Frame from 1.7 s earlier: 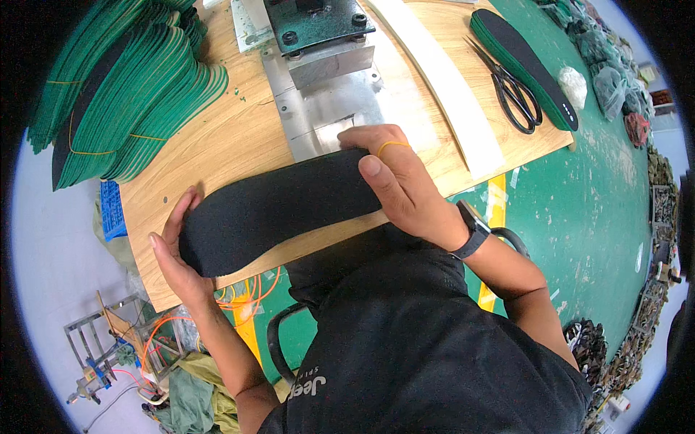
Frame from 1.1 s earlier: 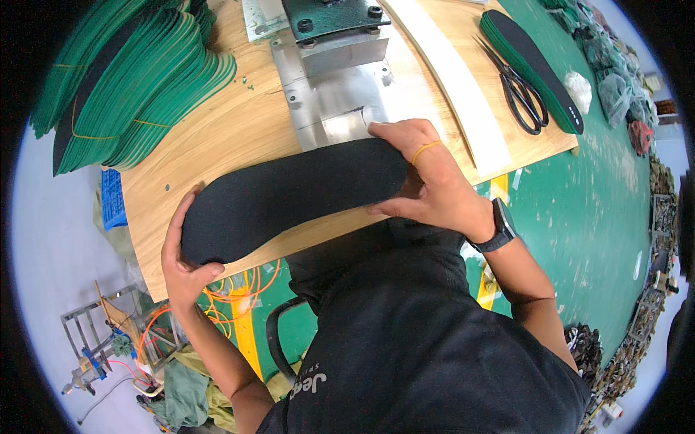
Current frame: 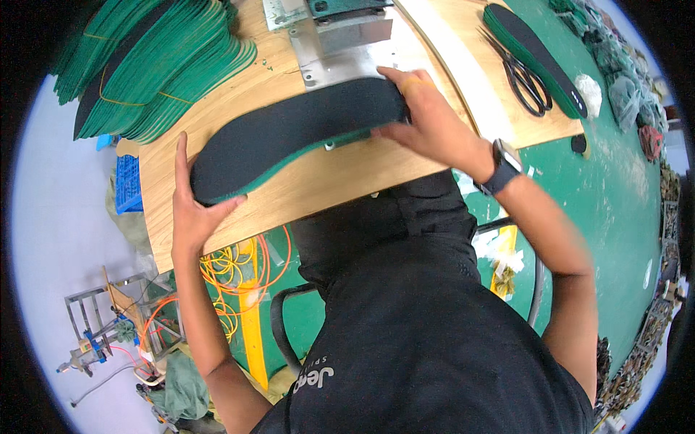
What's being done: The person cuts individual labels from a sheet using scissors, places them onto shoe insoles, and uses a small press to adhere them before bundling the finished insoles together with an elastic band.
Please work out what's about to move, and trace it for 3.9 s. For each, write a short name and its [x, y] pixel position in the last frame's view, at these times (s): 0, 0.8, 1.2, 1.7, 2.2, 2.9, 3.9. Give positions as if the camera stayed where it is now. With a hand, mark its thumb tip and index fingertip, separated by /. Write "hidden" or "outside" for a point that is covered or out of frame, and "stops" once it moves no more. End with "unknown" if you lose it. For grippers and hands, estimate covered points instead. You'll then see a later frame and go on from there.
stack of black and green insoles: [295, 130] [280, 86] [291, 83] stops
black scissors: [519, 74] [519, 74] [519, 74] [516, 66] [528, 96] [445, 224] [435, 222]
short translucent label strip: hidden hidden hidden [387, 133] [379, 140] [377, 158] [383, 170]
left hand: [245, 200]/[183, 133] [224, 145]/[187, 95] [284, 137]/[292, 133] [377, 135]/[381, 140] [368, 136]/[370, 138] [368, 158]/[360, 110] [362, 167]/[370, 121]
right hand: [383, 130]/[383, 69] [376, 76]/[389, 42] [436, 97]/[438, 93] [520, 90]/[530, 72] [532, 94]/[530, 75] [465, 283]/[430, 208] [462, 267]/[409, 212]

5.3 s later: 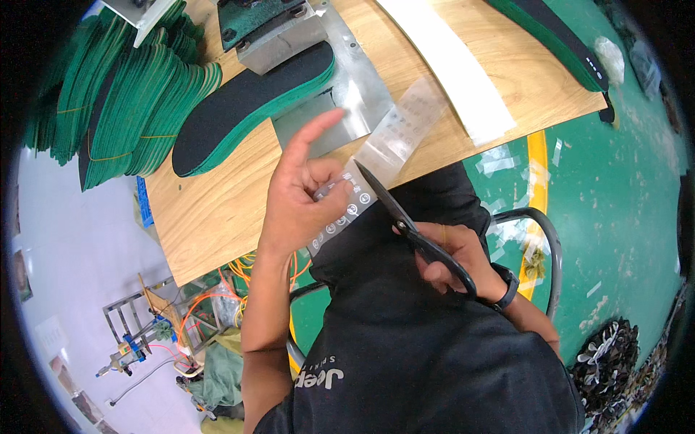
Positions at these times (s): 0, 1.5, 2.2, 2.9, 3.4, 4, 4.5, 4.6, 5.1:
black scissors: [417, 235] [496, 31] stops
short translucent label strip: [347, 203] [321, 118] [314, 99] [310, 102] [292, 135] [309, 90] [309, 97] [307, 97] [335, 92]
left hand: [348, 188]/[335, 115] [256, 116]/[237, 67] [264, 115]/[242, 79] [264, 118]/[240, 73] [244, 108]/[232, 93] [212, 115]/[206, 121] [230, 111]/[226, 95] [250, 110]/[236, 77] [237, 110]/[211, 60]
right hand: [423, 281]/[401, 231] [322, 104]/[325, 135] [318, 80]/[316, 108] [313, 77]/[313, 109] [300, 130]/[316, 153] [319, 84]/[320, 111] [314, 82]/[319, 108] [316, 82]/[318, 108] [354, 104]/[358, 141]

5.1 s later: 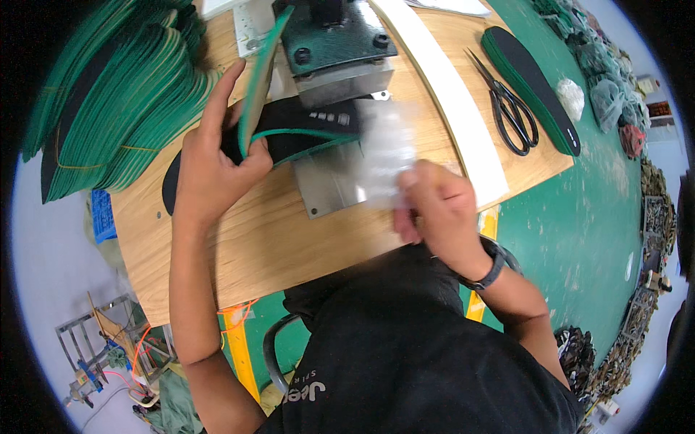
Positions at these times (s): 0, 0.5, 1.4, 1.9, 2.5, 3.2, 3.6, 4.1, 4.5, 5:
stack of black and green insoles: [264, 132] [254, 137] [270, 131] [249, 141] [261, 141] [257, 131] [245, 147] [269, 135] [266, 134] [267, 129]
short translucent label strip: [386, 152] [345, 130] [340, 128] [345, 124] [343, 132] [406, 103] [338, 122] [347, 128] [338, 119] [349, 120]
left hand: [259, 141]/[239, 72] [239, 102]/[237, 105] [290, 160]/[273, 100] [213, 126]/[214, 120] [247, 133]/[244, 104] [255, 135]/[244, 117] [219, 129]/[217, 115] [259, 143]/[249, 105] [283, 160]/[260, 106] [283, 161]/[260, 82]
right hand: [406, 170]/[402, 203] [363, 138]/[363, 165] [364, 131]/[358, 153] [369, 128]/[369, 155] [362, 131]/[364, 158] [417, 119]/[407, 138] [362, 130]/[366, 153] [355, 126]/[363, 148] [355, 123]/[359, 146] [374, 125]/[371, 147]

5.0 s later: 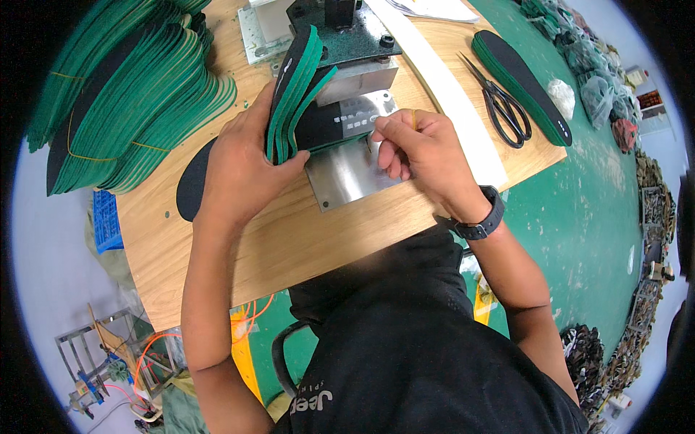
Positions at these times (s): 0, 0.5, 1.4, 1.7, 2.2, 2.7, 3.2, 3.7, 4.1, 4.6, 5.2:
stack of black and green insoles: [282, 125] [267, 128] [247, 148] [245, 151] [244, 152] [242, 151] [251, 145] [275, 129] [236, 154] [270, 123] [256, 135]
short translucent label strip: [358, 117] [357, 115] [341, 118] [338, 119] [339, 119] [340, 114] [340, 114] [340, 114] hidden hidden hidden
left hand: [296, 156]/[276, 81] [255, 130]/[250, 111] [208, 134]/[195, 115] [208, 130]/[196, 118] [205, 130]/[191, 114] [203, 127]/[194, 114] [236, 126]/[220, 117] [297, 149]/[271, 73] [208, 133]/[194, 108] [292, 132]/[258, 99] [96, 219]/[86, 152]
right hand: [382, 121]/[379, 141] [374, 121]/[371, 143] [377, 153]/[376, 154] [378, 152]/[374, 150] [379, 152]/[374, 151] [369, 164]/[353, 144] [387, 202]/[374, 178] [385, 200]/[374, 182] [398, 196]/[387, 167] [427, 168]/[425, 132] [417, 50]/[436, 56]

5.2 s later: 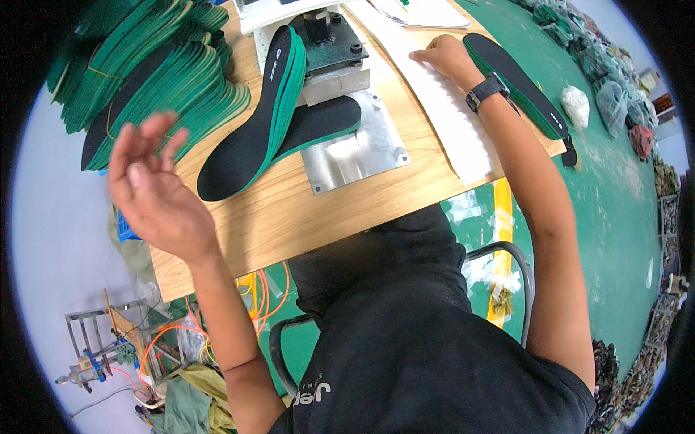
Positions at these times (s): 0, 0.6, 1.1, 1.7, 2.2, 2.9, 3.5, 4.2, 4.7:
black scissors: [489, 99] [489, 99] [493, 99] [487, 194] [448, 215] [443, 223] [497, 211] [503, 106] [503, 106]
long translucent label strip: [447, 109] [427, 194] [388, 203] [372, 196] [388, 210] [391, 216] [398, 226] [397, 218] [354, 231]
left hand: [133, 165]/[131, 122] [401, 134]/[426, 111] [371, 153]/[384, 146] [367, 160]/[373, 165] [387, 172]/[389, 176] [388, 184]/[387, 189] [393, 204]/[395, 200] [387, 210]/[396, 205] [347, 230]/[337, 193]
right hand: [412, 56]/[431, 60] [450, 256]/[466, 253] [499, 117]/[510, 106] [493, 253]/[474, 178] [466, 278]/[438, 206] [455, 278]/[431, 215] [483, 239]/[487, 193] [414, 260]/[415, 222] [372, 245]/[375, 227]

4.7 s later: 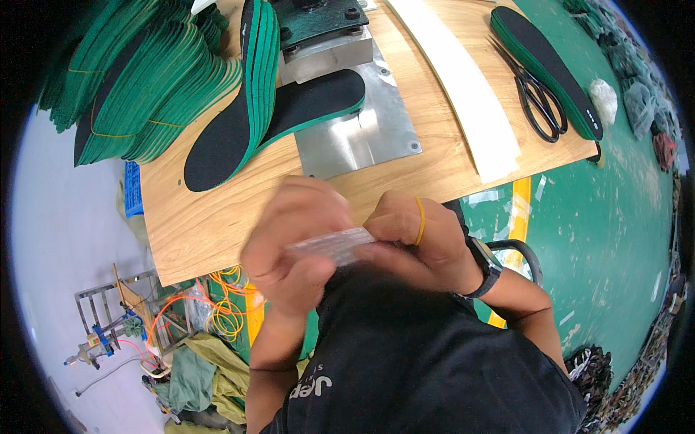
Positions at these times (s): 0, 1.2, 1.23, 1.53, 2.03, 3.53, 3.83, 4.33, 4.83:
stack of black and green insoles: [258, 114] [264, 102] [265, 102] [266, 103] [273, 106] [245, 120] [259, 111] [276, 108] [243, 119]
long translucent label strip: [335, 246] [346, 151] [348, 152] [349, 152] [349, 155] [347, 153] [347, 161] [341, 171] [355, 154]
left hand: [321, 253]/[311, 206] [269, 115]/[254, 69] [269, 115]/[254, 69] [271, 116]/[256, 70] [275, 119]/[259, 75] [233, 109]/[230, 100] [263, 123]/[243, 82] [272, 128]/[249, 72] [228, 114]/[225, 105]
right hand: [360, 256]/[364, 237] [352, 117]/[361, 143] [352, 117]/[361, 142] [352, 117]/[363, 142] [352, 116]/[365, 144] [345, 117]/[357, 141] [344, 116]/[355, 141] [355, 164]/[371, 190] [349, 116]/[361, 135]

